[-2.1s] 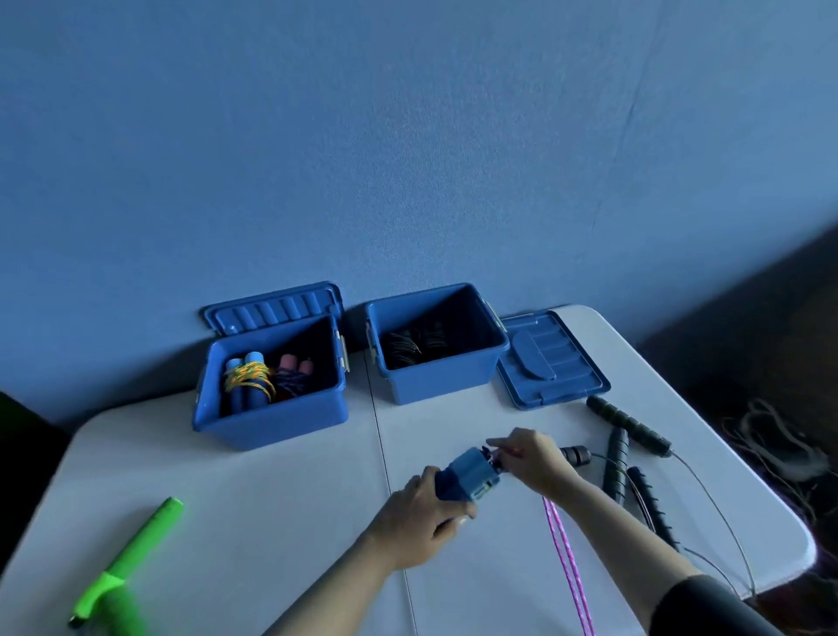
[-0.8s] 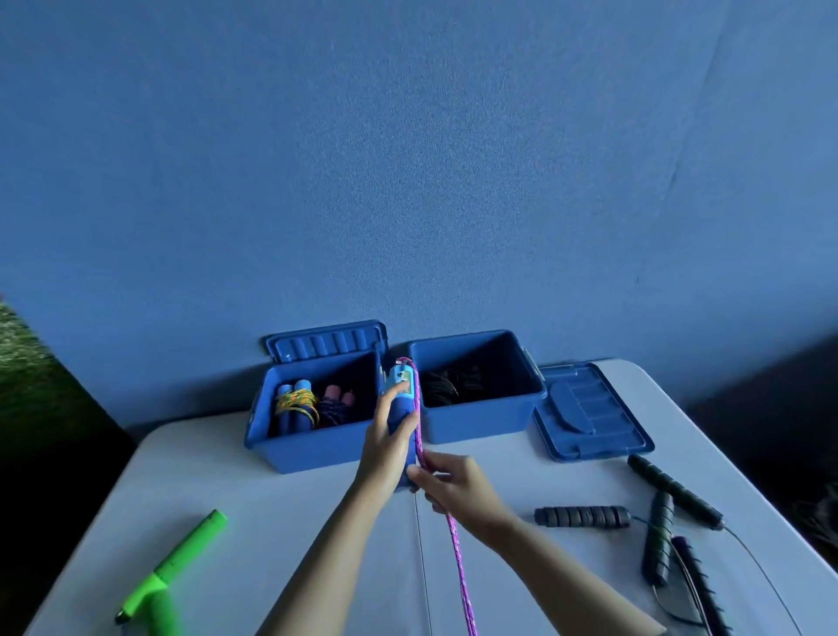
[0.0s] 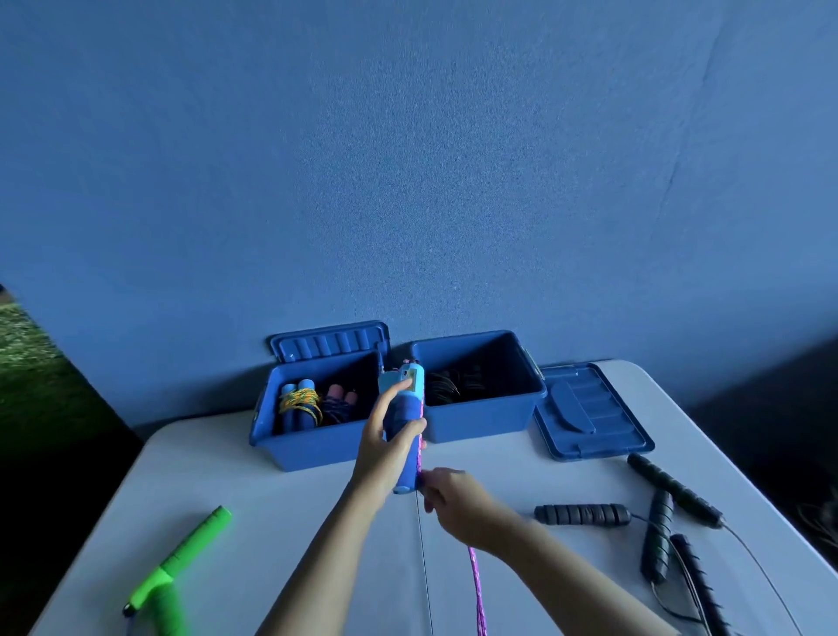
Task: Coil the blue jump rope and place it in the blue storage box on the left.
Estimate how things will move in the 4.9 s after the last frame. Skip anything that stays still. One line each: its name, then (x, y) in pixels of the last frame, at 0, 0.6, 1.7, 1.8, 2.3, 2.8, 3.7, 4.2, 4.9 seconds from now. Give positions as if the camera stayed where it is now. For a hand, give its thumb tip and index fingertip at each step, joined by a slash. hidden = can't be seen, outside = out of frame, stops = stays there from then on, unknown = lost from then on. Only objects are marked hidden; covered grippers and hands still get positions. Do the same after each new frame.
blue-handled jump rope with pink cord: (406, 420) (414, 424) (412, 425) (411, 418) (417, 436) (367, 434) (370, 481) (423, 501) (426, 512)
left hand: (422, 422)/(414, 383) (435, 430)/(432, 393) (445, 435)/(431, 393) (440, 432)/(429, 391) (454, 451)/(430, 412) (392, 428)/(363, 400) (398, 491)/(399, 465) (427, 534)/(455, 469) (448, 540)/(458, 470)
right hand: (433, 486)/(427, 501) (425, 476)/(422, 497) (409, 495)/(410, 497) (399, 484)/(407, 482) (409, 503)/(418, 478) (420, 485)/(400, 473) (463, 441)/(483, 464) (445, 458)/(444, 441) (450, 465)/(449, 444)

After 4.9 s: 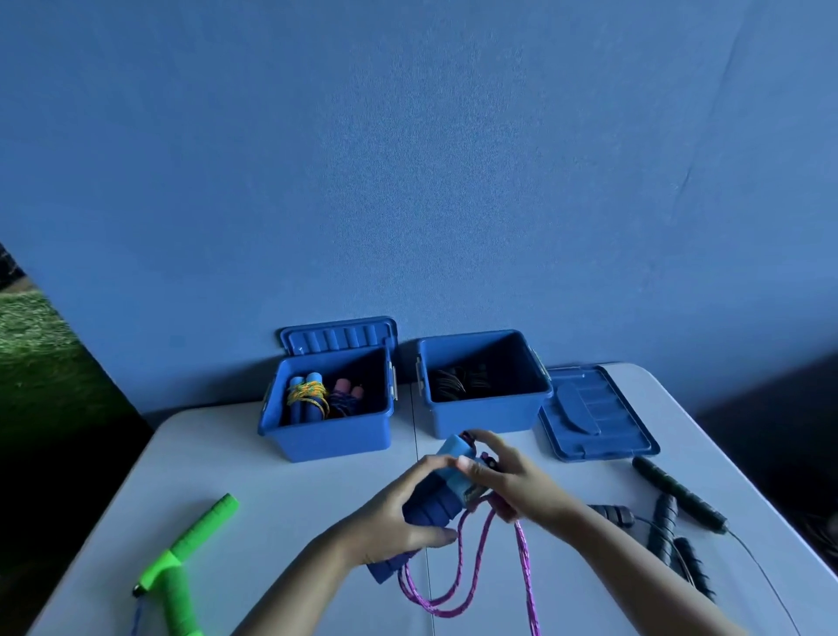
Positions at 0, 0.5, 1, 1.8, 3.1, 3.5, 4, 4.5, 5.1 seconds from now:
blue-handled jump rope with pink cord: (432, 504) (340, 437) (381, 483) (452, 526) (448, 532) (426, 488) (397, 519) (431, 498) (410, 529)
left hand: (453, 531)/(465, 464) (362, 455)/(368, 425) (401, 479)/(412, 483) (476, 548)/(472, 476) (477, 559)/(457, 478) (452, 487)/(439, 437) (418, 540)/(423, 476) (452, 504)/(441, 450) (431, 550)/(421, 483)
right hand: (456, 459)/(456, 438) (464, 501)/(461, 512) (473, 461)/(466, 468) (474, 439)/(467, 446) (450, 484)/(443, 475) (457, 501)/(458, 516) (446, 503)/(449, 510) (476, 506)/(472, 519) (445, 509)/(442, 514)

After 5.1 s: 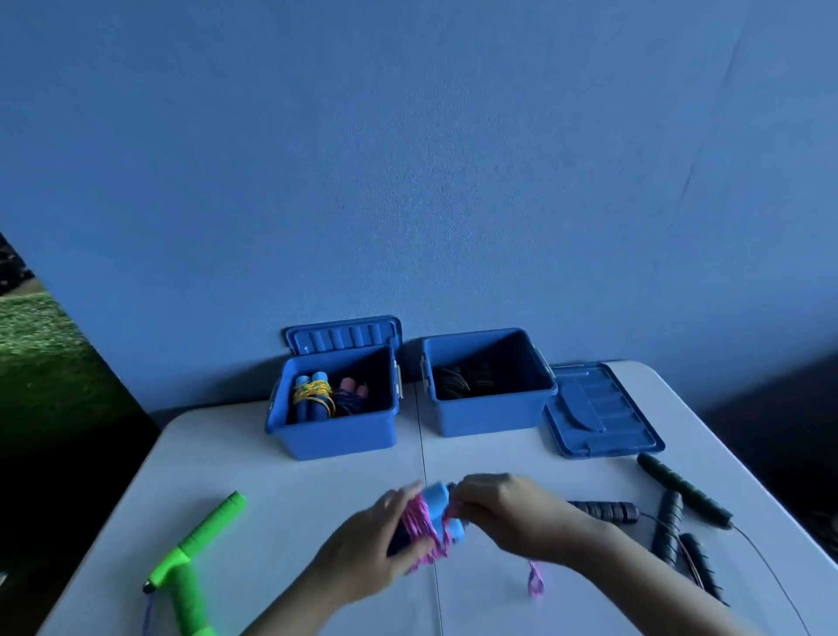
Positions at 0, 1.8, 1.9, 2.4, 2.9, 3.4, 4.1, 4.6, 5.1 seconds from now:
blue-handled jump rope with pink cord: (418, 525) (443, 518) (429, 502) (422, 488) (426, 491) (422, 493) (425, 509) stops
left hand: (439, 545)/(428, 479) (455, 536)/(443, 474) (438, 510)/(421, 455) (428, 476)/(410, 441) (430, 477)/(423, 458) (445, 470)/(427, 468) (440, 482)/(431, 479) (447, 477)/(434, 483) (450, 483)/(434, 480)
right hand: (453, 504)/(449, 509) (463, 487)/(448, 487) (466, 486)/(456, 490) (471, 490)/(461, 474) (461, 478)/(457, 477) (451, 491)/(452, 481) (456, 494)/(448, 486) (457, 483)/(461, 484) (473, 481)/(469, 474)

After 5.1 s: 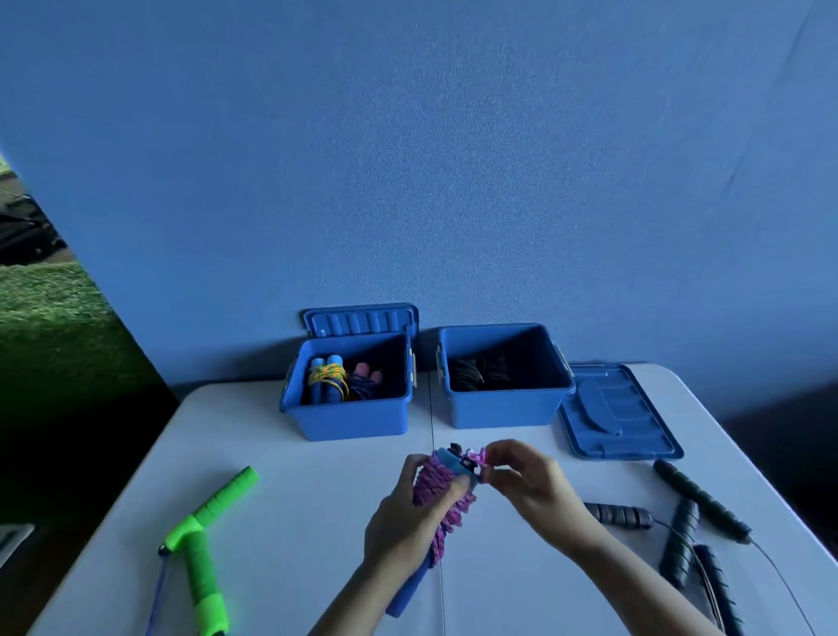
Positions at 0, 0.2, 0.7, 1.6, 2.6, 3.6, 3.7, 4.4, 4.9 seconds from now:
blue-handled jump rope with pink cord: (440, 498) (435, 502) (432, 497) (443, 503) (451, 511) (450, 504) (452, 500) (458, 502) (453, 495)
left hand: (463, 476)/(446, 471) (449, 462)/(444, 465) (448, 470)/(443, 454) (464, 486)/(448, 467) (470, 489)/(470, 471) (473, 488)/(461, 468) (473, 483)/(461, 466) (447, 474)/(451, 447) (465, 484)/(454, 456)
right hand: (486, 475)/(482, 468) (485, 473)/(485, 471) (476, 490)/(494, 487) (486, 498)/(491, 487) (508, 492)/(486, 482) (478, 508)/(470, 481) (474, 505)/(474, 481) (477, 495)/(472, 488) (470, 481)/(467, 471)

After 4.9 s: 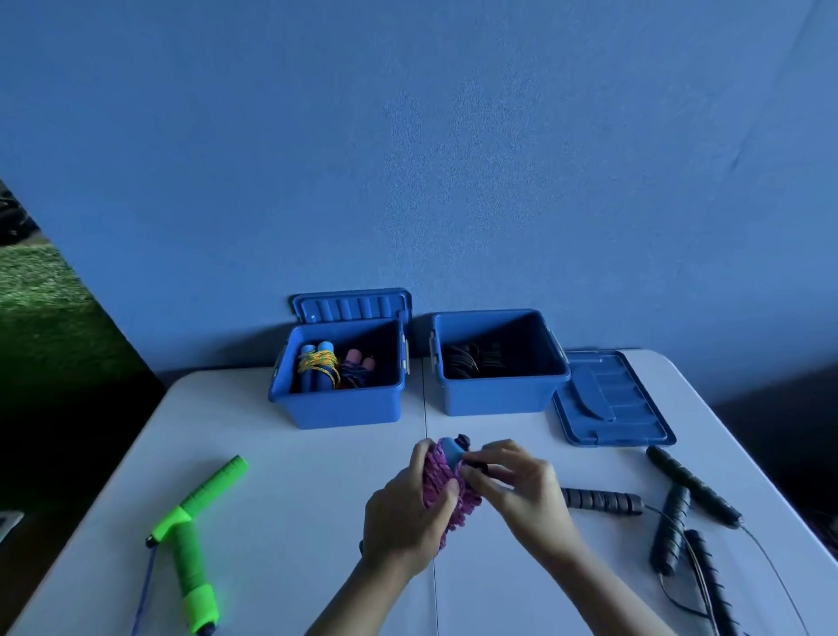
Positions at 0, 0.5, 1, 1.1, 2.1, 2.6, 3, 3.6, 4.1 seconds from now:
blue-handled jump rope with pink cord: (446, 488) (446, 478) (437, 472) (441, 472) (467, 467) (432, 428) (375, 353) (347, 354) (346, 363)
left hand: (459, 477)/(448, 447) (454, 474)/(450, 441) (448, 452)/(435, 431) (448, 443)/(427, 415) (470, 432)/(444, 410) (427, 408)/(401, 386) (337, 363)/(329, 350) (321, 376)/(323, 343) (327, 368)/(322, 340)
right hand: (464, 473)/(461, 464) (463, 465)/(470, 461) (450, 460)/(452, 430) (444, 497)/(454, 423) (465, 550)/(471, 410) (424, 441)/(430, 388) (367, 358)/(385, 323) (339, 357)/(361, 325) (340, 366)/(354, 334)

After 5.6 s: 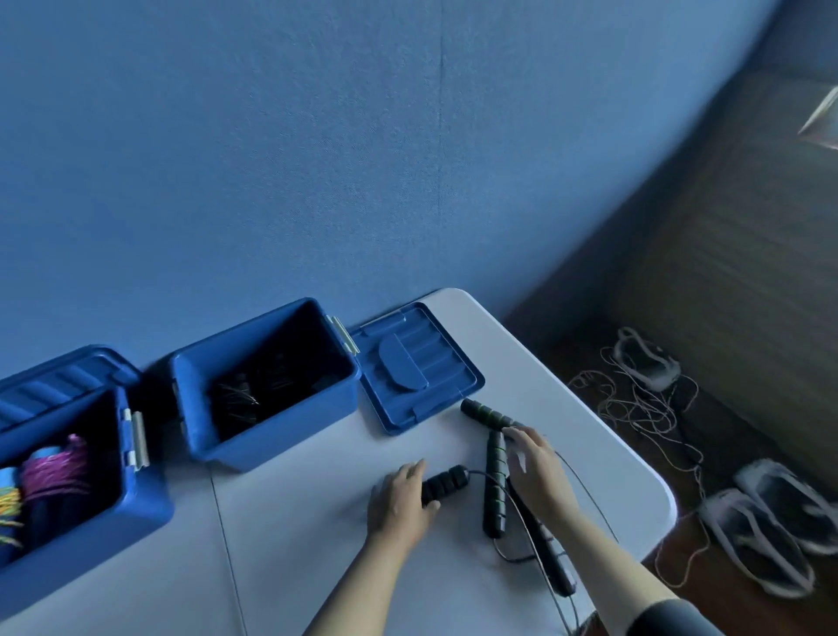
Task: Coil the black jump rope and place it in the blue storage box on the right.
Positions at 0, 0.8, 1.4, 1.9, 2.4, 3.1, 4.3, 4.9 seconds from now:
black jump rope with foam handles: (432, 488) (400, 496) (398, 591) outside (389, 631) (397, 622) (158, 608) outside
left hand: (435, 491)/(424, 450) (394, 534)/(411, 493) (386, 605)/(416, 570) outside/(367, 613) (379, 616)/(385, 577) outside/(388, 573) (267, 580)/(278, 517) (86, 451)/(31, 414)
right hand: (514, 452)/(504, 433) (508, 487)/(523, 478) (523, 529)/(527, 493) (384, 580)/(399, 566) outside/(419, 581) (470, 611)/(466, 602) (292, 446)/(276, 439) (176, 556)/(189, 594)

